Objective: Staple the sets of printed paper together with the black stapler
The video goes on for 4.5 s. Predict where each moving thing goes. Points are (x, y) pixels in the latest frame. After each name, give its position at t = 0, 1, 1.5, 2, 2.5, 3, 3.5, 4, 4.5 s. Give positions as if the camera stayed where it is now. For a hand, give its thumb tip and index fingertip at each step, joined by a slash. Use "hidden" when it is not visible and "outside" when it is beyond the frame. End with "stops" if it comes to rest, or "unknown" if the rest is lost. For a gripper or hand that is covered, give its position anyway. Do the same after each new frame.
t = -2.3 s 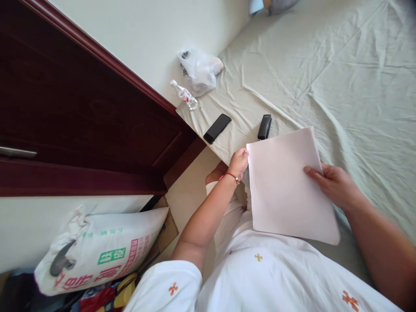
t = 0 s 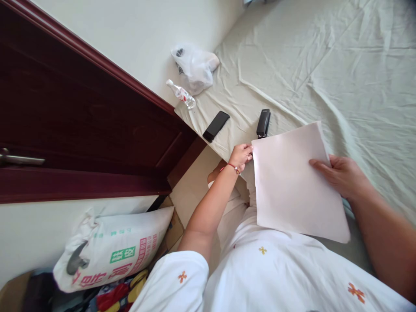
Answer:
left hand: (253, 147)/(253, 148) (257, 139)/(256, 143) (257, 138)/(257, 140) (256, 134)/(256, 138) (259, 138)/(256, 134) unknown

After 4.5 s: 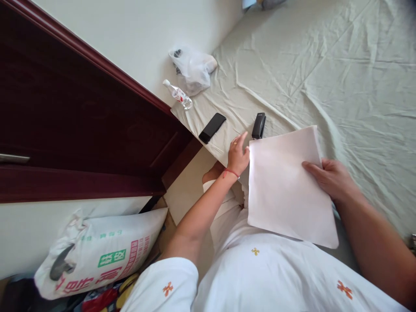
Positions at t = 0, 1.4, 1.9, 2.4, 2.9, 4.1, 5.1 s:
stack of white printed papers: (291, 185) (265, 163) (268, 173) (265, 174) (276, 165) (275, 166) (277, 161)
black stapler: (259, 126) (259, 126) (259, 126) (258, 125) (242, 115) (247, 106) (247, 106)
left hand: (245, 148)/(248, 135) (242, 161)/(246, 174) (241, 167)/(249, 173) (241, 169)/(249, 173) (250, 156)/(259, 162) (248, 158)/(256, 164) (250, 150)/(248, 151)

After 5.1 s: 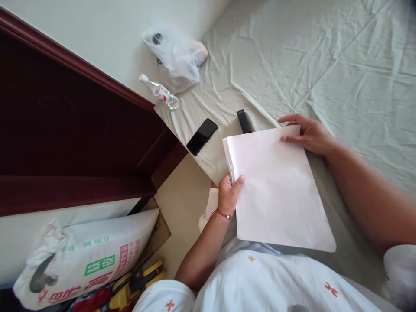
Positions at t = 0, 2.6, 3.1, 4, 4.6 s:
stack of white printed papers: (276, 190) (272, 171) (273, 170) (280, 169) (282, 168)
left hand: (245, 175)/(243, 172) (244, 175)/(229, 163) (245, 174)/(230, 166) (247, 178)/(238, 173) (243, 175)/(241, 180)
right hand: (280, 138)/(278, 124) (307, 115)/(301, 126) unknown

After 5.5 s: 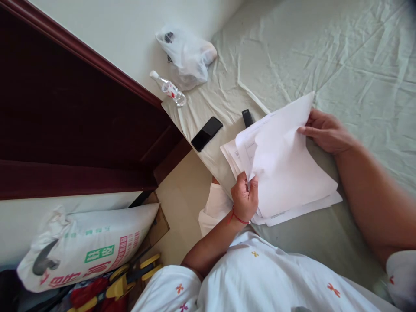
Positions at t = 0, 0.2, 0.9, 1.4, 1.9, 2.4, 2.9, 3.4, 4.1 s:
stack of white printed papers: (285, 165) (285, 165) (302, 164) (298, 165) (297, 162) (299, 161) (296, 164) (284, 165) (282, 164)
left hand: (256, 179)/(252, 174) (260, 184)/(258, 174) (251, 181)/(252, 179) (253, 191)/(241, 198) (260, 190)/(252, 200) (251, 182)/(239, 190) (236, 171)/(233, 175) (234, 170)/(227, 173) (235, 169)/(231, 172)
right hand: (296, 131)/(293, 118) (300, 132)/(297, 126) (298, 128)/(298, 128) (298, 130)/(295, 127) (300, 130)/(295, 125) (301, 130)/(296, 126) (300, 130)/(299, 128) (294, 131)/(292, 130) (292, 131)/(294, 133)

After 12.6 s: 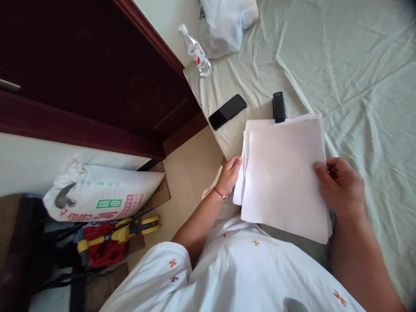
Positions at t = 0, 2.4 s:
left hand: (243, 157)/(244, 163) (242, 162)/(239, 174)

